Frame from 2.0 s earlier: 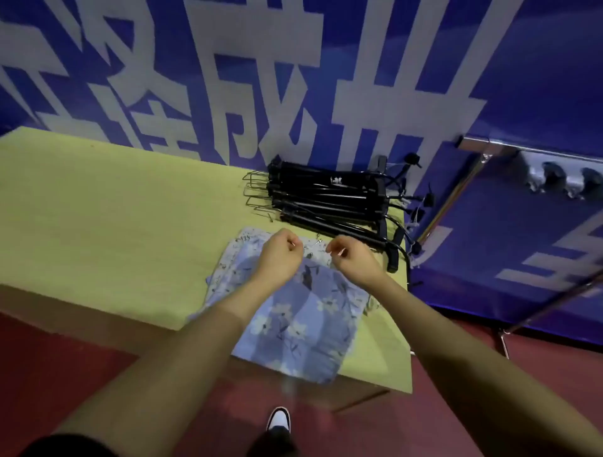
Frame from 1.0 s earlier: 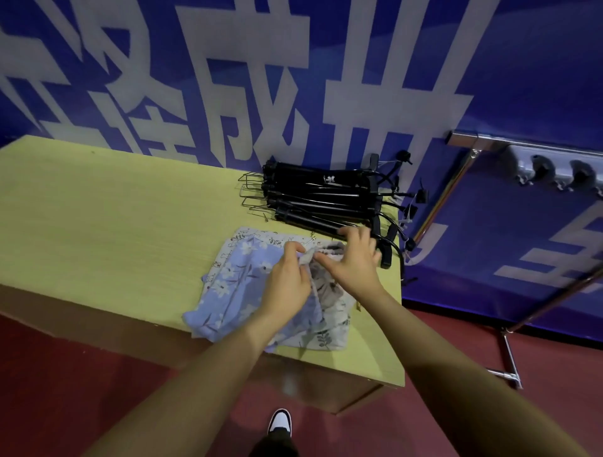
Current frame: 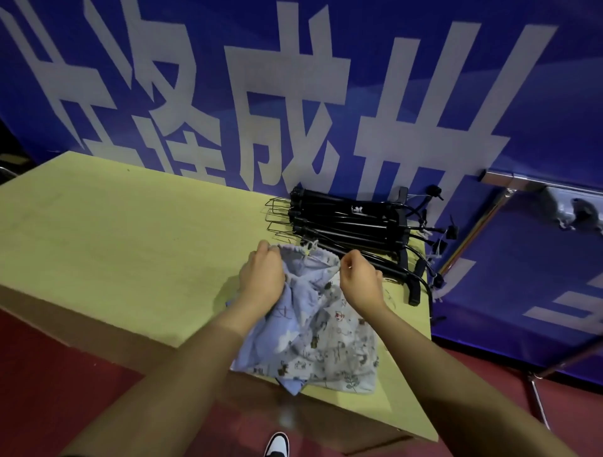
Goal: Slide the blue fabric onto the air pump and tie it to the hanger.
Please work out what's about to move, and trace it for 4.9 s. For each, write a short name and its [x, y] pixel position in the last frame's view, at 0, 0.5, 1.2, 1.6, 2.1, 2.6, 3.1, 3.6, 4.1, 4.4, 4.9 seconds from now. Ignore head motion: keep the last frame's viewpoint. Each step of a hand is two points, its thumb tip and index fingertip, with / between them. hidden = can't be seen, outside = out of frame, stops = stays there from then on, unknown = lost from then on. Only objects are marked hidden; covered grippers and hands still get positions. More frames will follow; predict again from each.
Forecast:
blue floral drawstring bag: [281, 316] [267, 293] [275, 299] [275, 290] [258, 268] [269, 252] [270, 248] [272, 254] [277, 251] stops
black air pump with white logo: [352, 208] [352, 208] [352, 208] [352, 208] [352, 208] [352, 208] [352, 208] [347, 206] [352, 206] [352, 189] [354, 177]
left hand: [270, 264]/[274, 253] [263, 235]/[261, 224] [283, 244]/[287, 232] [288, 240]/[295, 224] [276, 211]/[283, 190] [257, 205]/[266, 171] [264, 201]/[264, 182] [272, 203]/[268, 189] [282, 201]/[281, 189] [281, 200]/[281, 186] [290, 208]/[286, 179]
right hand: [347, 261]/[343, 267] [326, 273]/[319, 265] [331, 273]/[341, 273] [322, 234]/[321, 236] [289, 224]/[289, 231] [307, 211]/[312, 216] [312, 194]/[311, 191] [333, 214]/[336, 192] [341, 203]/[339, 194] [336, 192]/[336, 174] [337, 180]/[342, 161]

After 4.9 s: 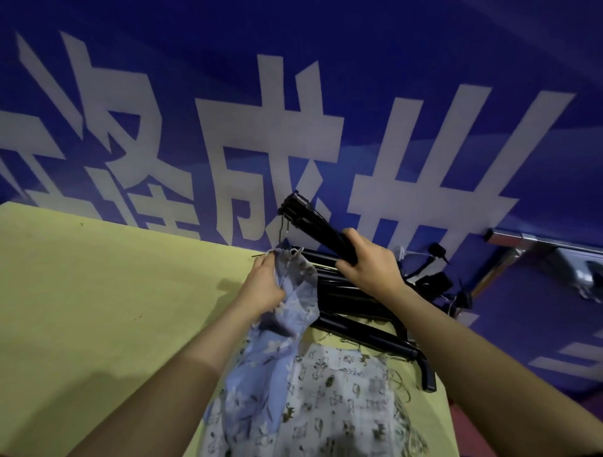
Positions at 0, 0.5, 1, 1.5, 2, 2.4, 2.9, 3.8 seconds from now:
blue floral drawstring bag: [269, 349] [266, 367] [262, 385] [255, 399] [266, 361] [269, 358] [272, 361] [274, 371]
black air pump with white logo: [356, 253] [364, 307] [368, 309] [374, 286] [308, 227] [296, 231] [292, 237] [270, 288]
left hand: [279, 290]/[273, 250] [284, 300]/[276, 251] [278, 298]/[293, 252] [314, 300]/[306, 277] [296, 284]/[279, 265] [288, 281]/[271, 266] [287, 279]/[273, 262] [283, 236]/[295, 209]
right hand: [337, 256]/[340, 233] [339, 309]/[329, 280] [336, 305]/[329, 282] [341, 302]/[331, 276] [295, 288]/[301, 264] [310, 267]/[313, 273] [298, 233]/[296, 220] [282, 282]/[282, 265]

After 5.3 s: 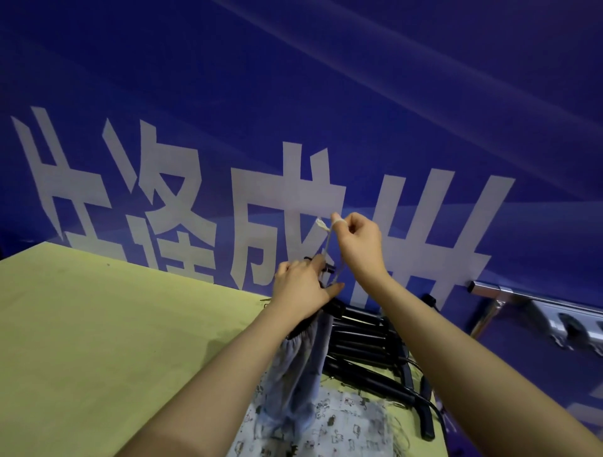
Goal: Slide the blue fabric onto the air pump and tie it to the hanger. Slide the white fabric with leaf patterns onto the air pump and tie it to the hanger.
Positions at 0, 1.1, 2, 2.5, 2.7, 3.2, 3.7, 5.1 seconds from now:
blue floral drawstring bag: [297, 367] [292, 343] [350, 357] outside outside outside [501, 405] [496, 425]
black air pump with white logo: [306, 316] [303, 303] [364, 297] outside outside [549, 432] [516, 395] [511, 403]
white animal-print drawstring bag: [334, 426] [334, 426] [334, 426] [334, 426] [334, 426] [334, 426] [334, 426] outside
left hand: [341, 278]/[324, 265] [315, 270]/[293, 266] [375, 234]/[359, 232] outside/[590, 267] outside [572, 355]/[583, 365] [533, 349]/[536, 356] outside/[369, 450]
right hand: [336, 212]/[342, 233] [335, 186]/[348, 212] [481, 163]/[479, 202] outside outside outside [557, 346]/[565, 359] outside/[381, 437]

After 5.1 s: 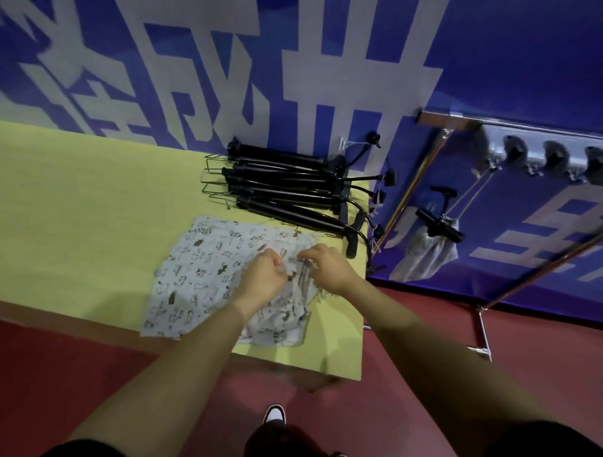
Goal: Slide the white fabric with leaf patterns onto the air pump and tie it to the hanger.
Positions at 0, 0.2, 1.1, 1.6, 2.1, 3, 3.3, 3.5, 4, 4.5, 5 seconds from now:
white animal-print drawstring bag: [221, 280] [215, 270] [231, 250] [228, 221] [229, 219] [238, 227] [224, 240] [219, 222] [206, 188] [212, 182] [215, 179]
left hand: [282, 267]/[281, 262] [295, 276]/[284, 271] [267, 237]/[269, 220] [254, 211]/[253, 197] [257, 218]/[255, 199] [260, 218]/[258, 187] [254, 217]/[249, 183] [242, 202]/[236, 175] [228, 173]/[225, 160] [232, 177]/[229, 163] [234, 177]/[233, 167]
right hand: [314, 266]/[298, 255] [299, 265]/[294, 261] [299, 227]/[294, 229] [311, 225]/[300, 217] [300, 226]/[292, 219] [269, 201]/[270, 203] [251, 222]/[251, 218] [256, 196]/[255, 197] [280, 178]/[285, 164] [271, 168]/[278, 162] [287, 156]/[285, 144]

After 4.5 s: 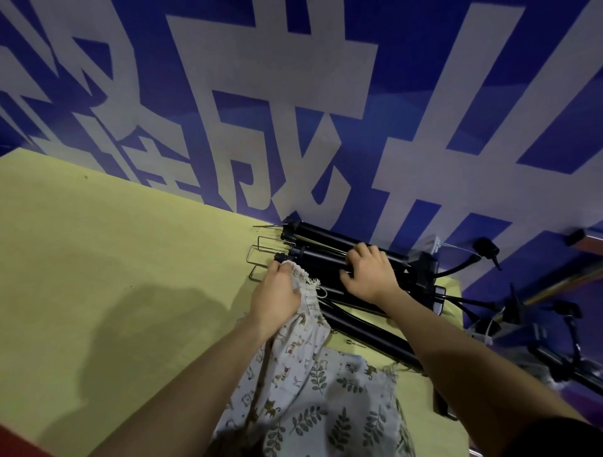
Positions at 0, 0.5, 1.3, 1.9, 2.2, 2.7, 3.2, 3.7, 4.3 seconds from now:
white animal-print drawstring bag: [283, 353] [283, 348] [280, 357] [249, 396] [258, 419] [287, 398] [291, 390] [304, 390] [308, 388]
black air pump with dangling nozzles: [349, 245] [354, 245] [380, 241] [371, 329] [382, 331] [399, 280] [342, 224] [317, 256] [316, 268]
left hand: [294, 283]/[290, 259] [296, 279]/[294, 261] [293, 302]/[285, 254] [279, 320]/[257, 263] [288, 336]/[289, 272] [353, 324]/[341, 303] [334, 304]/[319, 290] [329, 288]/[313, 282] [322, 301]/[301, 278]
right hand: [341, 266]/[350, 255] [362, 248]/[360, 231] [371, 256]/[382, 237] [370, 352]/[373, 327] [378, 344]/[371, 315] [386, 297]/[377, 284] [336, 307]/[336, 281] [357, 290]/[355, 304] [391, 242]/[378, 251]

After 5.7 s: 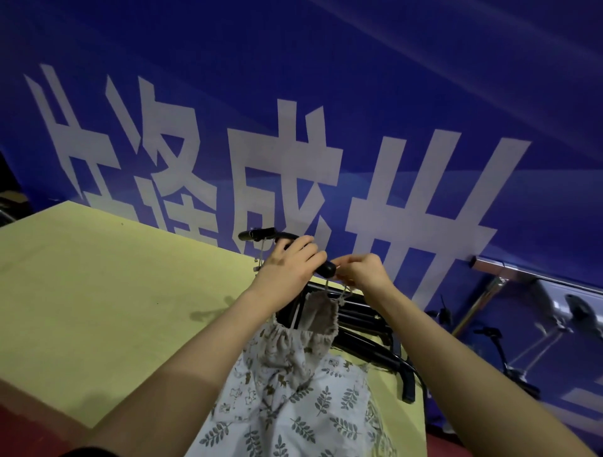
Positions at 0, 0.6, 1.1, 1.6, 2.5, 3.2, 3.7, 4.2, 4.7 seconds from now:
white animal-print drawstring bag: [287, 353] [282, 362] [286, 356] [294, 323] [306, 331] [282, 312] [373, 341] outside outside
black air pump with dangling nozzles: [294, 297] [289, 304] [295, 306] [302, 271] [297, 267] [304, 281] [348, 278] [592, 412] outside
left hand: [304, 272]/[318, 258] [301, 270]/[315, 253] [308, 272]/[325, 260] [306, 272]/[320, 259] [332, 247]/[315, 247] [354, 258]/[313, 252] [358, 224]/[342, 220] [568, 262]/[565, 265] outside
right hand: [341, 273]/[332, 271] [319, 308]/[313, 312] [335, 236]/[333, 245] [342, 174]/[333, 172] [368, 160]/[370, 198] [402, 181]/[395, 211] [498, 143]/[491, 185] outside outside

